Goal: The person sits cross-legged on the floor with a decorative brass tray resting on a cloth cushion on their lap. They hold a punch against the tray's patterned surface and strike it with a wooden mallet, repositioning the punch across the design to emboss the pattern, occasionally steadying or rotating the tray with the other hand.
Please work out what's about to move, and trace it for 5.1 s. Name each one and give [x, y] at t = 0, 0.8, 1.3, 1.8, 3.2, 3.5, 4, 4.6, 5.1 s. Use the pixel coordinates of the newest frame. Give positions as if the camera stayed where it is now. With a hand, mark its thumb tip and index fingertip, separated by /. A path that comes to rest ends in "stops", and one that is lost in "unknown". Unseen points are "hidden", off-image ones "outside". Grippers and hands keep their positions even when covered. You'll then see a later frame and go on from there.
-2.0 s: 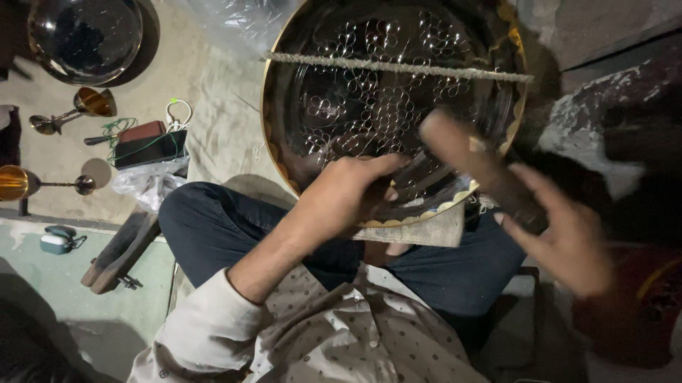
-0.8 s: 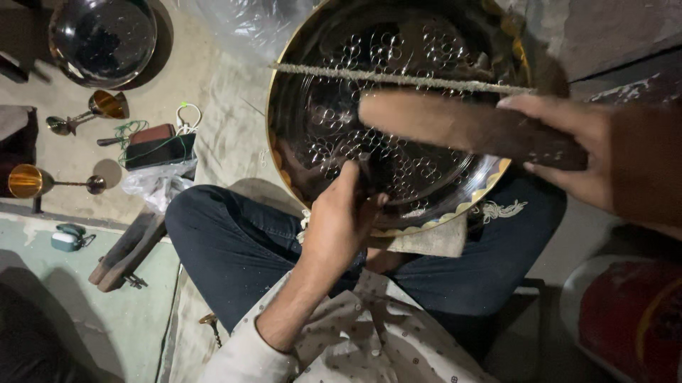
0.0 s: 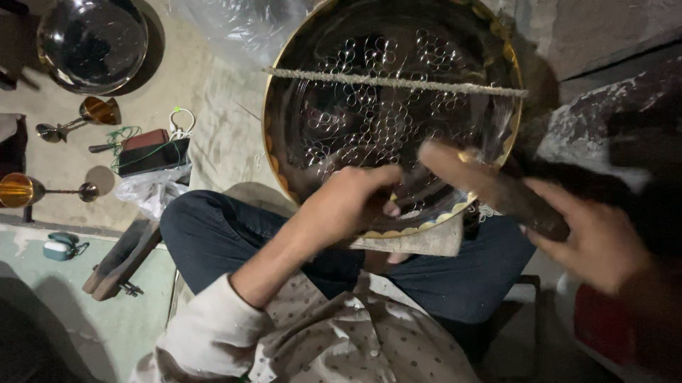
wooden mallet stick: [493, 189] [512, 280] [414, 306] [414, 306] [414, 306] [429, 299] [549, 289] [490, 125] [467, 160]
dark metal punch: [399, 183] [419, 203] [246, 55] [265, 52] hidden [343, 149] [383, 167] [375, 161] [370, 163]
left hand: [392, 206]/[405, 176] [399, 218]/[427, 197] [256, 86]/[258, 55] [274, 73]/[279, 52] outside [352, 183]/[345, 150] [377, 196]/[388, 161] [367, 184]/[379, 155] [368, 188]/[372, 156]
right hand: [523, 233]/[535, 184] [481, 318]/[501, 295] [485, 226]/[514, 189] [495, 125]/[522, 98] [468, 312]/[480, 286] [458, 325]/[466, 291] [500, 319]/[516, 313] [501, 197]/[517, 141] [528, 203]/[527, 155]

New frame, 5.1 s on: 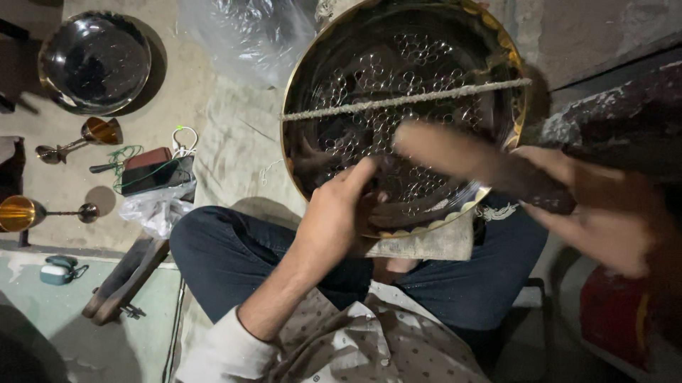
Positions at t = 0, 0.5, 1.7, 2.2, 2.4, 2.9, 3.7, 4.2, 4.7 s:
wooden mallet stick: [482, 166] [492, 248] [469, 263] [491, 224] [505, 181] [453, 153] [491, 103] [442, 133] [449, 131]
dark metal punch: [377, 173] [412, 201] [413, 205] [406, 192] [388, 177] [344, 174] [370, 171] [346, 173] [344, 179]
left hand: [376, 197]/[379, 167] [391, 215]/[418, 194] [390, 221]/[422, 202] [386, 209]/[409, 182] [370, 202]/[382, 171] [349, 183]/[345, 172] [358, 195]/[366, 162] [360, 194]/[347, 177] [363, 195]/[344, 172]
right hand: [528, 207]/[523, 160] [479, 290]/[498, 262] [450, 313]/[474, 285] [470, 274]/[494, 238] [492, 245]/[505, 188] [503, 179]/[481, 127] [494, 174]/[503, 110] [500, 171]/[470, 116] [499, 167]/[475, 109]

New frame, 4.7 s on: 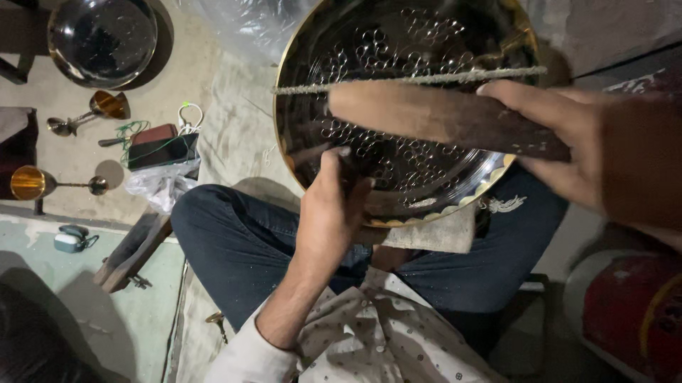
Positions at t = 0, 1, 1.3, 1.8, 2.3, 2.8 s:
wooden mallet stick: [448, 117] [502, 183] [489, 230] [474, 264] [495, 239] [502, 173]
dark metal punch: [345, 164] [406, 169] [419, 190] [419, 207] [402, 178] [395, 169]
left hand: [364, 181]/[346, 157] [383, 197]/[407, 160] [392, 201]/[425, 180] [392, 211]/[432, 197] [387, 198]/[407, 169] [369, 197]/[390, 160]
right hand: [508, 158]/[486, 95] [521, 234]/[538, 182] [494, 273]/[518, 239] [470, 295]/[504, 264] [463, 286]/[497, 247] [487, 239]/[504, 179]

